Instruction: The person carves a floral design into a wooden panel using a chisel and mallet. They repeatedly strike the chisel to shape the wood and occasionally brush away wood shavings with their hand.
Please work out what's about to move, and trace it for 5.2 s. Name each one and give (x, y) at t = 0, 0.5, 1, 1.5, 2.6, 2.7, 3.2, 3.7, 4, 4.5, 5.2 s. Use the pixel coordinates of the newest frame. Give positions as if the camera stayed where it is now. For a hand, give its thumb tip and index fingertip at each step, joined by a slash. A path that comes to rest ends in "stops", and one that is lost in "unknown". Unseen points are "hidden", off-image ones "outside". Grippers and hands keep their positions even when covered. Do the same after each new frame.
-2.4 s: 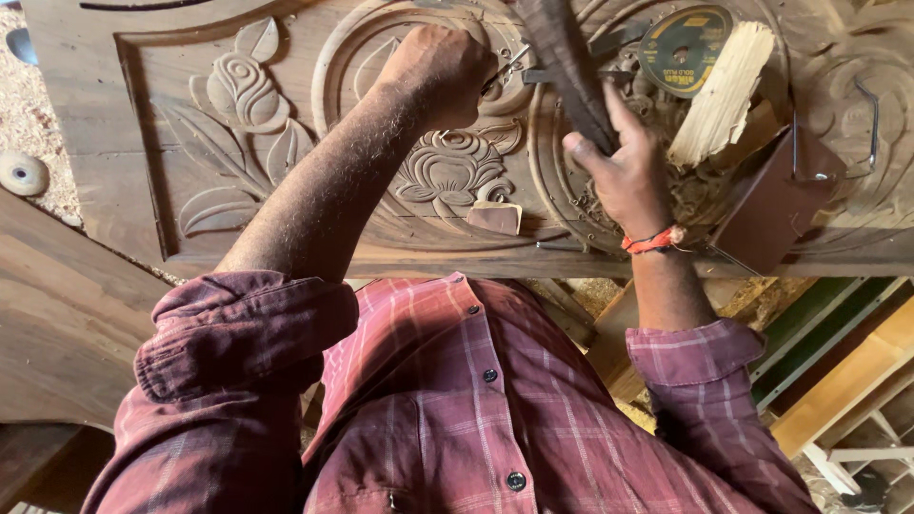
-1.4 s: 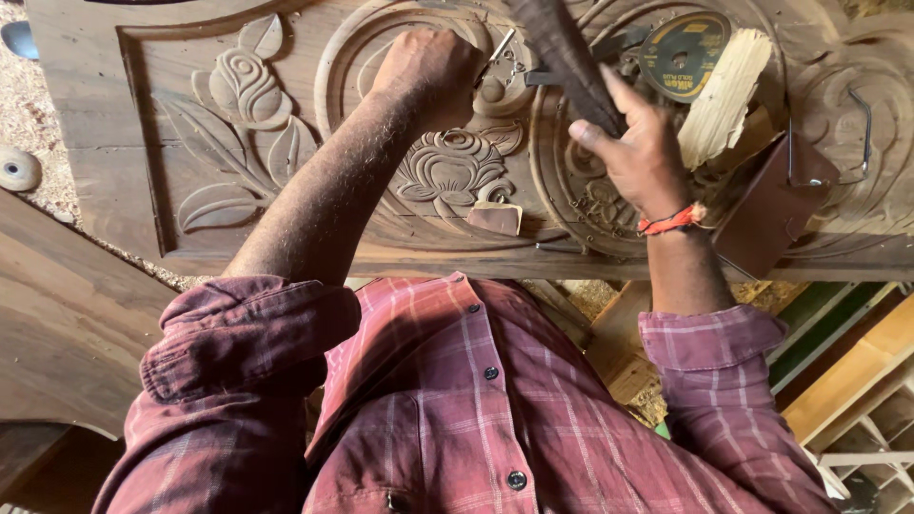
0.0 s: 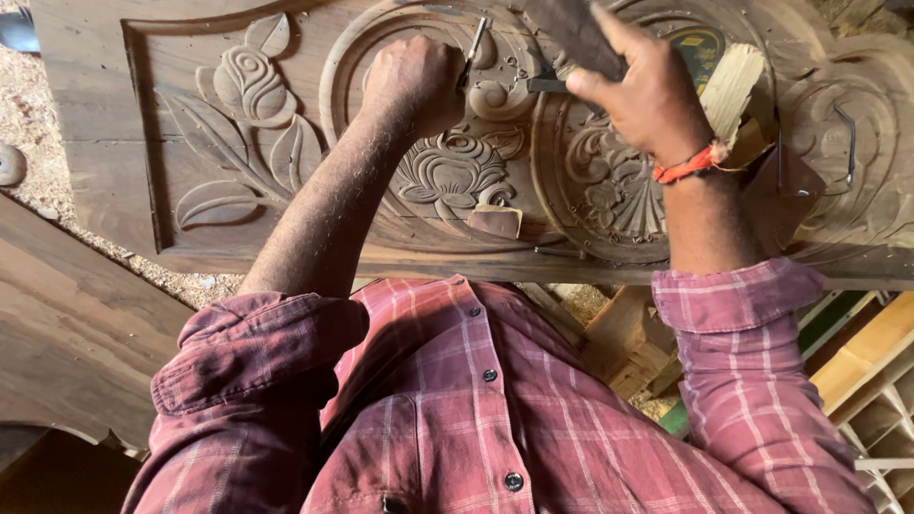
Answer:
dark wooden mallet stick: (583, 37) (543, 36) (568, 12) (509, 10) (466, 35) (451, 30) (621, 111) (616, 116) (589, 108) (501, 82) (474, 57)
thin metal chisel: (466, 71) (462, 74) (449, 66) (432, 73) (396, 116) (400, 128) (429, 94) (437, 108) (437, 109) (449, 120) (451, 112)
left hand: (440, 86)/(441, 85) (442, 84)/(444, 79) (449, 70)/(434, 82) (429, 73)/(421, 84) (413, 117)/(406, 118) (408, 122)/(406, 123) (436, 99)/(421, 82) (444, 112)/(424, 89) (443, 113)/(423, 91) (446, 108)/(429, 106) (450, 108)/(430, 84)
right hand: (567, 84)/(586, 5) (559, 83)/(573, 4) (556, 56)/outside (534, 54)/(549, 19) (497, 60)/outside (499, 82)/(483, 9) (612, 174)/(616, 152) (607, 177)/(613, 150) (587, 170)/(593, 143) (516, 122)/(519, 39) (511, 91)/(514, 42)

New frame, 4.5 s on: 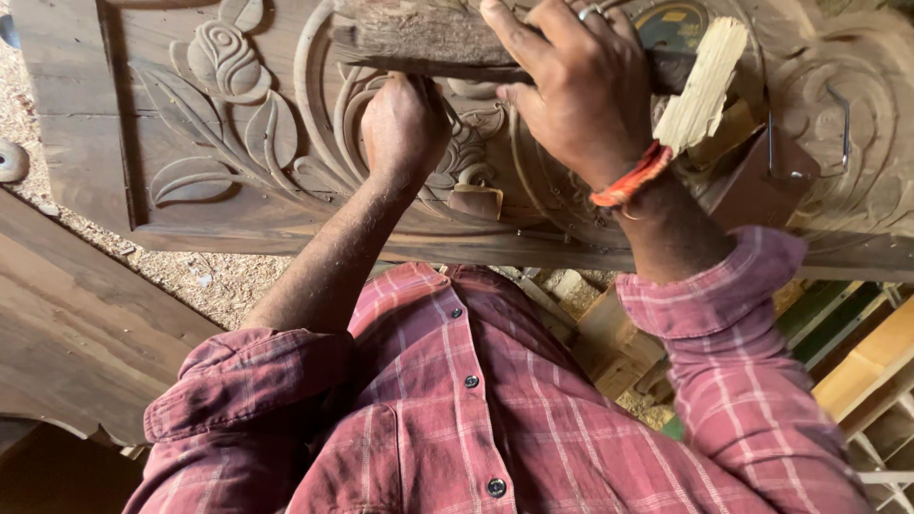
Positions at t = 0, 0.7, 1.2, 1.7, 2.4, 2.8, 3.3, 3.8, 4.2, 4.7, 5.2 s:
dark wooden mallet stick: (478, 46) (449, 17) (533, 17) (513, 17) (541, 28) (563, 25) (586, 40) (598, 57) (561, 58) (556, 58) (552, 50)
thin metal chisel: (433, 94) (434, 85) (436, 67) (448, 74) (459, 69) (466, 66) (476, 70) (483, 77) (481, 81) hidden hidden
left hand: (429, 81)/(412, 79) (433, 80)/(412, 54) (436, 74)/(424, 58) (446, 73)/(433, 57) (449, 72)/(446, 52) (461, 63)/(456, 54) (465, 67)/(471, 47) (468, 75)/(476, 68) (470, 69)/(479, 67) (491, 50)/(493, 42) (489, 51)/(478, 53)
right hand: (496, 92)/outside (490, 57)/(493, 0) (519, 49)/(539, 5) (536, 58)/(545, 6) (560, 69)/outside (578, 87)/outside (587, 97)/(619, 12) (583, 119)/(622, 44) (569, 137)/(605, 68) (563, 141)/(599, 67) (572, 122)/(604, 49)

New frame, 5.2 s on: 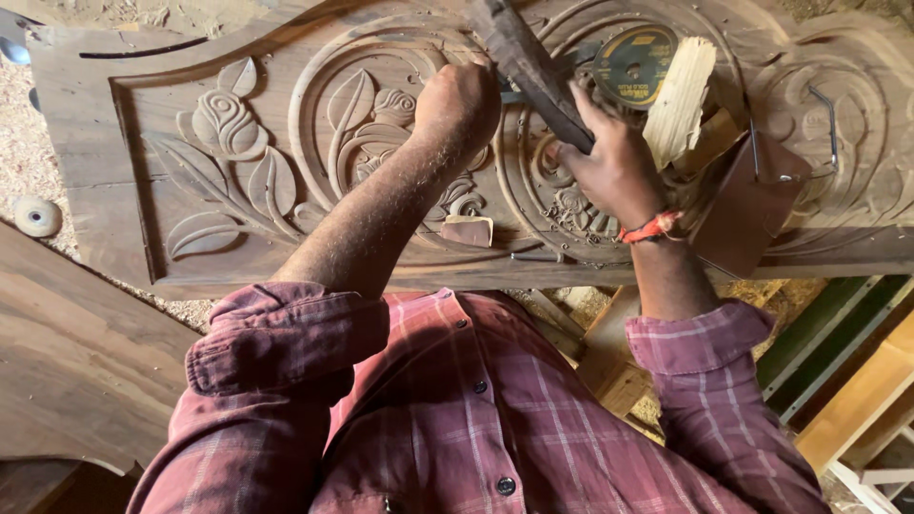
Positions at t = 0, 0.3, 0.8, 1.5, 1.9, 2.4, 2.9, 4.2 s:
dark wooden mallet stick: (537, 77) (558, 74) (558, 81) (574, 90) (596, 95) (559, 123) (576, 127) (543, 149)
left hand: (483, 86)/(474, 90) (485, 96)/(474, 95) (488, 114)/(482, 106) (496, 116)/(492, 106) (493, 130)/(493, 107) (497, 131)/(505, 107) (495, 141)/(495, 122) (400, 129)/(387, 125)
right hand: (565, 139)/(586, 69) (562, 128)/(595, 63) (557, 145)/(589, 82) (561, 157)/(603, 102) (560, 164)/(600, 114) (554, 186)/(586, 139) (551, 194)/(581, 154) (541, 215)/(576, 165)

